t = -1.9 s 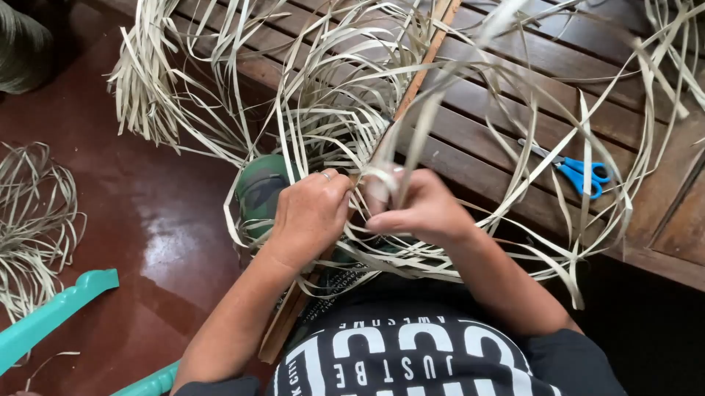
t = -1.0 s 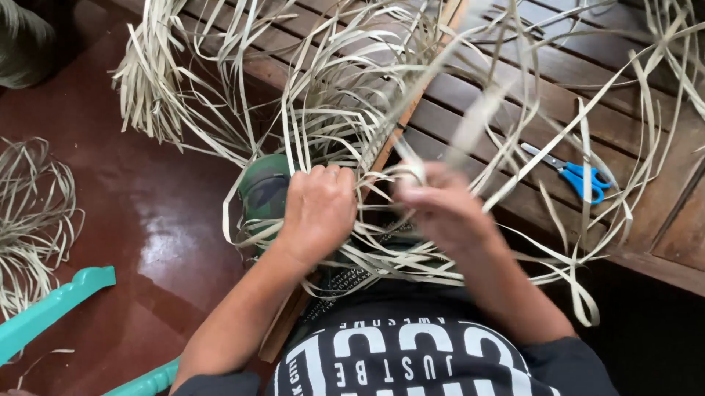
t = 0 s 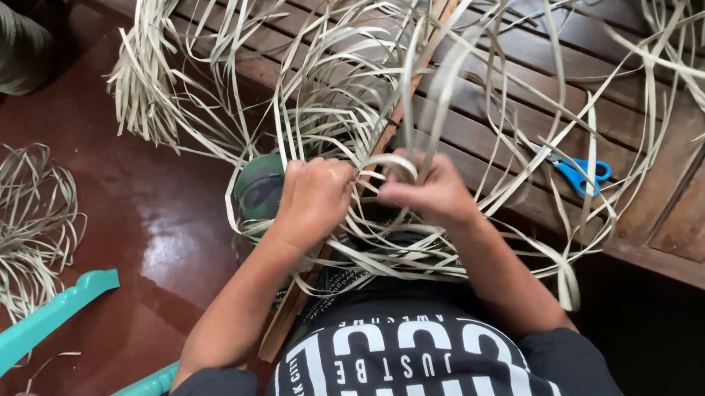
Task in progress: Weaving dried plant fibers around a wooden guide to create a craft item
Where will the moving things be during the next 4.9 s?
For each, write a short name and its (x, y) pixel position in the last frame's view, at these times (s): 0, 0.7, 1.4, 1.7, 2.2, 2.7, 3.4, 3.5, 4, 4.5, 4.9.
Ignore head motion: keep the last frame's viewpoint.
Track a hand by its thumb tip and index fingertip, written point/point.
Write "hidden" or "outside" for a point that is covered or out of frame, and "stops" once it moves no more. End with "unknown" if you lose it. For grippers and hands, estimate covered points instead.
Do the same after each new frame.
wooden guide with woven fiber strips: (363, 176) (362, 175) (366, 172) (363, 177) (363, 179) (362, 179) (355, 187) (352, 186) stops
left hand: (351, 191)/(346, 194) (346, 188)/(344, 190) (352, 187)/(345, 193) (355, 184)/(346, 189) (365, 178)/(353, 184) (366, 179)/(352, 180) (360, 182)/(360, 178) (358, 171)/(361, 174) (267, 70)/(220, 38) (324, 212)/(322, 214) (312, 209)/(306, 213)
right hand: (372, 197)/(383, 185) (406, 177)/(403, 169) (370, 207)/(380, 203) (375, 188)/(384, 181) (372, 179)/(373, 169) (378, 177)/(377, 179) (357, 226)/(373, 194) (351, 234)/(367, 214) (404, 204)/(393, 205) (339, 200)/(334, 145) (337, 202)/(336, 150)

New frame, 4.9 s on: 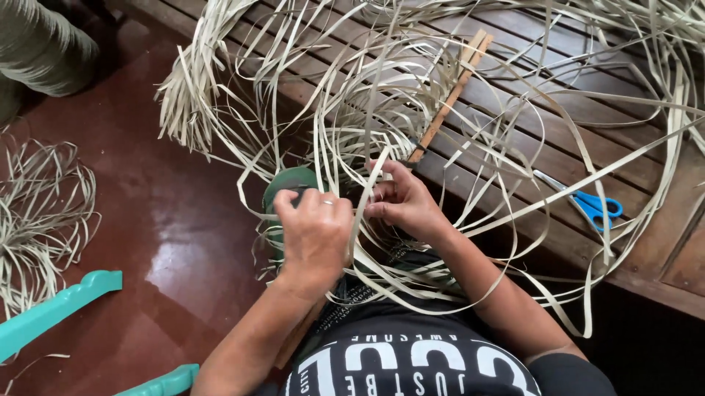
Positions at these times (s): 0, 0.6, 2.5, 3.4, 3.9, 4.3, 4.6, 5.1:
wooden guide with woven fiber strips: (378, 198) (379, 201) (393, 207) (386, 212) (379, 211) (379, 202) (382, 202) (391, 202)
left hand: (343, 215)/(338, 217) (162, 205)/(180, 216) (370, 159)/(391, 163) (422, 221)/(438, 195) (315, 65)/(340, 71) (378, 213)/(405, 214) (404, 218)/(408, 215) (400, 215)/(413, 181)
right hand: (365, 212)/(368, 163) (366, 212)/(374, 185) unknown

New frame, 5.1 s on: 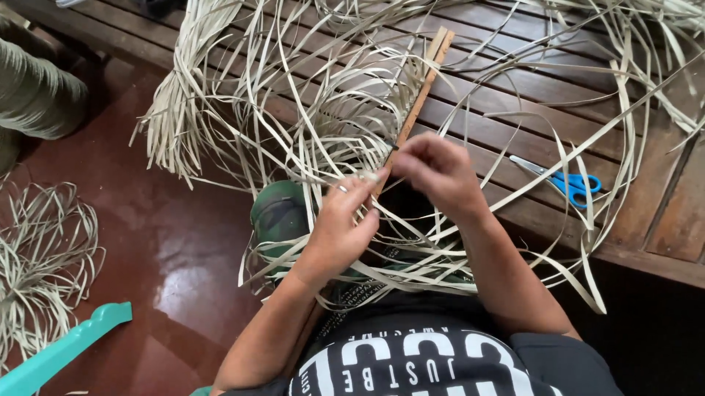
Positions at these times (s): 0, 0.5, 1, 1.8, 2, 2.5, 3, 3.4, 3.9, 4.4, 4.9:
wooden guide with woven fiber strips: (367, 200) (368, 205) (363, 204) (360, 206) (356, 207) (357, 214) (361, 216) (358, 219) (363, 210) (358, 213) (353, 211)
left hand: (378, 212)/(386, 177) (395, 239)/(397, 221) (400, 292)/(393, 288) (367, 366)/(350, 357) outside (215, 323)/(114, 312) (354, 208)/(357, 207) (254, 193)/(259, 194) (365, 208)/(339, 208) (351, 207)/(336, 210) (343, 206)/(340, 209)
right hand: (388, 169)/(387, 169) (424, 223)/(420, 219) (358, 195)/(350, 192) (427, 186)/(412, 174) (439, 211)/(427, 215) (372, 186)/(368, 175) (370, 206)/(364, 200) (368, 207)/(369, 205) (359, 205)/(354, 202) (360, 190)/(356, 155) (366, 171)/(378, 150)

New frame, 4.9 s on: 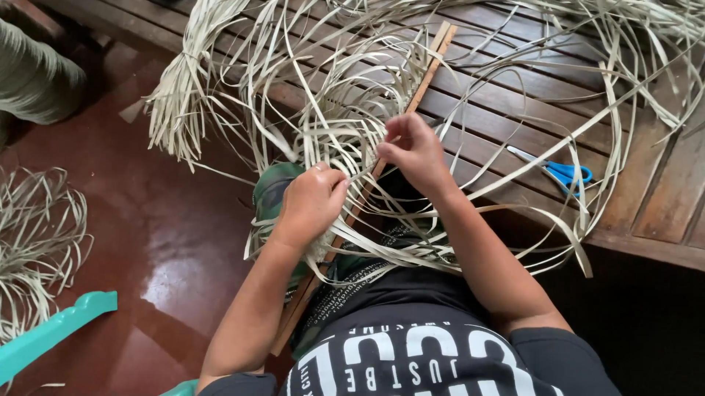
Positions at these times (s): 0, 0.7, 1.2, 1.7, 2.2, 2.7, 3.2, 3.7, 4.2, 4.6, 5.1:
wooden guide with woven fiber strips: (358, 189) (352, 204) (353, 209) (358, 215) (350, 214) (347, 207) (349, 196) stops
left hand: (349, 184)/(345, 188) (345, 202)/(343, 206) (324, 217)/(326, 220) (346, 230)/(348, 234) (342, 221)/(345, 226) (338, 216)/(336, 220) (336, 213)/(337, 221) (335, 210)/(334, 213) (344, 214)/(341, 215) (342, 210)/(339, 211) (344, 207)/(344, 208)
right hand: (372, 150)/(384, 132) (369, 175)/(369, 180) (368, 190)/(373, 200) (369, 191)/(380, 199) (363, 186)/(378, 178) (343, 201)/(340, 199) (360, 247)/(362, 241) (368, 211)/(372, 213) (348, 212)/(349, 213) (368, 194)/(373, 181) (359, 219)/(364, 214)

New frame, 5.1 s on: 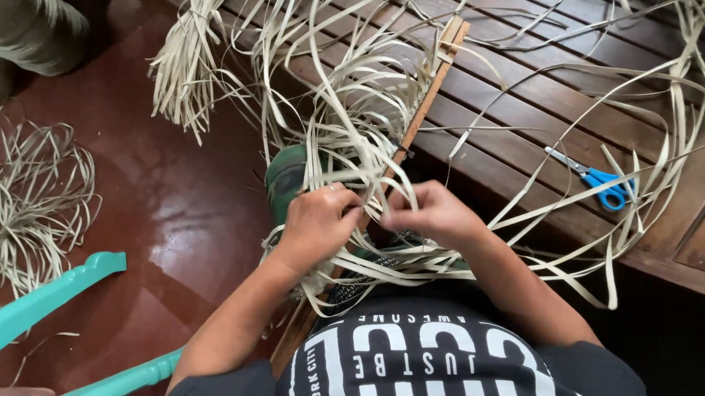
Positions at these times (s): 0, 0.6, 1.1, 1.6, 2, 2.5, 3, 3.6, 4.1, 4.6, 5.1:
left hand: (359, 207)/(358, 208) (356, 204)/(356, 205) (362, 208)/(356, 206) (364, 204)/(355, 206) (369, 201)/(359, 208) (366, 200)/(356, 202) (365, 200)/(360, 200) (367, 203)/(360, 206) (371, 193)/(358, 202) (372, 198)/(371, 194) (372, 189)/(361, 189)
right hand: (375, 223)/(381, 217) (371, 216)/(381, 225) (391, 192)/(395, 189) (370, 185)/(374, 183) (382, 232)/(385, 217) (369, 215)/(377, 207) (391, 191)/(396, 181) (390, 182)/(387, 179) (387, 194)/(393, 190) (389, 187)/(387, 190) (383, 188)/(386, 187)

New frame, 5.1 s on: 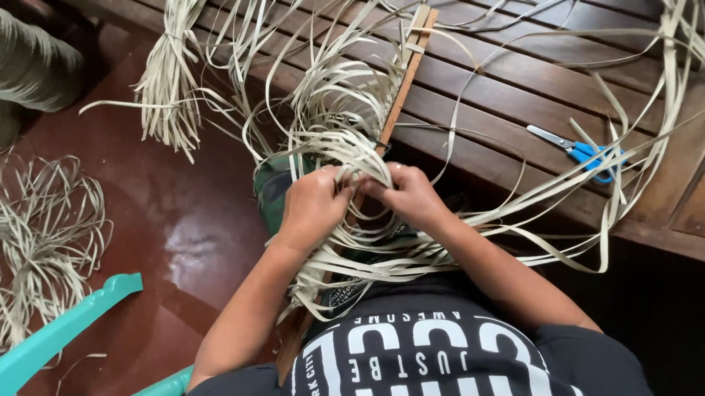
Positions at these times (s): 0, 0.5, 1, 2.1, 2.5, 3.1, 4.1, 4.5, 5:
wooden guide with woven fiber strips: (354, 191) (355, 192) (354, 195) (354, 196) (356, 194) (344, 196) (345, 203) (355, 193) (353, 193)
left hand: (352, 189)/(342, 191) (360, 194)/(350, 199) (363, 190)/(351, 197) (342, 142)/(343, 140) (278, 124)/(228, 95) (315, 223)/(320, 223) (307, 233)/(294, 216) (360, 186)/(336, 207) (331, 169)/(345, 180)
right hand: (363, 188)/(366, 186) (382, 174)/(380, 163) (419, 186)/(442, 145) (382, 233)/(390, 240) (398, 208)/(392, 203) (352, 202)/(335, 143) (343, 192)/(328, 158) (368, 177)/(363, 157) (362, 187)/(362, 182)

